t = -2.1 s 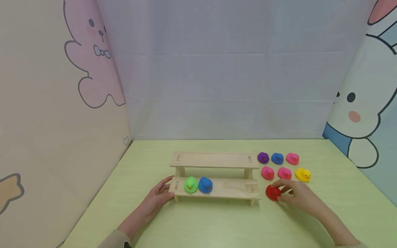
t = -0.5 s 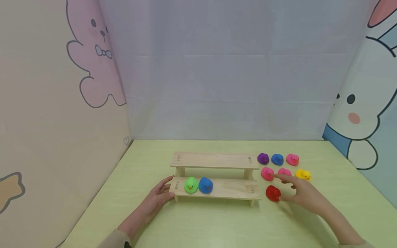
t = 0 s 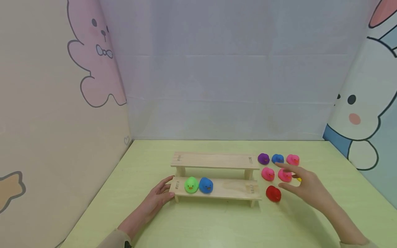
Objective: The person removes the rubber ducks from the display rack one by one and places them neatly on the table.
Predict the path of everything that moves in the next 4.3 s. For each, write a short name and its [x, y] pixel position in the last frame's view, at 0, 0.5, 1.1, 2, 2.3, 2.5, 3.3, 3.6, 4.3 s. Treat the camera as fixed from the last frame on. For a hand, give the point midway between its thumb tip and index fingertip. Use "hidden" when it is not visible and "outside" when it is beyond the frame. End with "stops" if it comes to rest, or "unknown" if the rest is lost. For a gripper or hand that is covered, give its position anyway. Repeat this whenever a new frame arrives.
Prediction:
right hand: [277, 175] [276, 167] [262, 168] [231, 174] [226, 175] [224, 175] [210, 181] [205, 184] [205, 185]

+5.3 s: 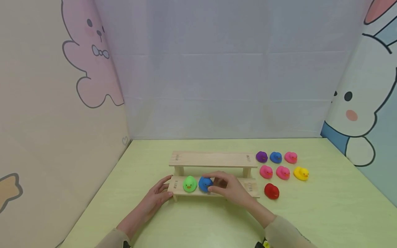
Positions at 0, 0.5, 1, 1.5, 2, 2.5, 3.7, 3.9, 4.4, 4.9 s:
blue rubber duck: [205, 184] [206, 182] [223, 178] [255, 169] [279, 167] [287, 172] [292, 192] stops
right hand: [205, 182] [206, 181] [225, 178] [258, 172] [282, 169] [289, 174] [292, 193] [292, 194] [292, 194] [290, 189]

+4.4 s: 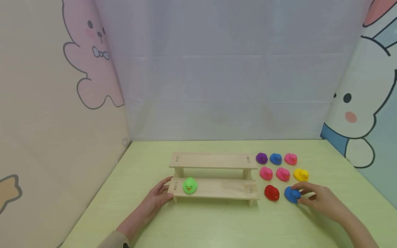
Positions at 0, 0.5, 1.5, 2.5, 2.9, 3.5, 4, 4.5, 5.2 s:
right hand: [292, 196] [290, 190] [243, 173] [191, 179] [186, 183] stops

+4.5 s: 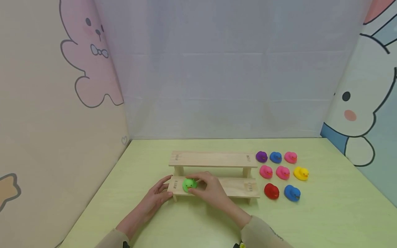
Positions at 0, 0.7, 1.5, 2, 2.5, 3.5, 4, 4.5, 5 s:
green rubber duck: [189, 185] [189, 185] [207, 178] [219, 179] [231, 180] [249, 179] [263, 174] [275, 171] [286, 176]
right hand: [187, 184] [186, 184] [207, 178] [220, 179] [232, 180] [250, 179] [264, 174] [275, 172] [286, 177]

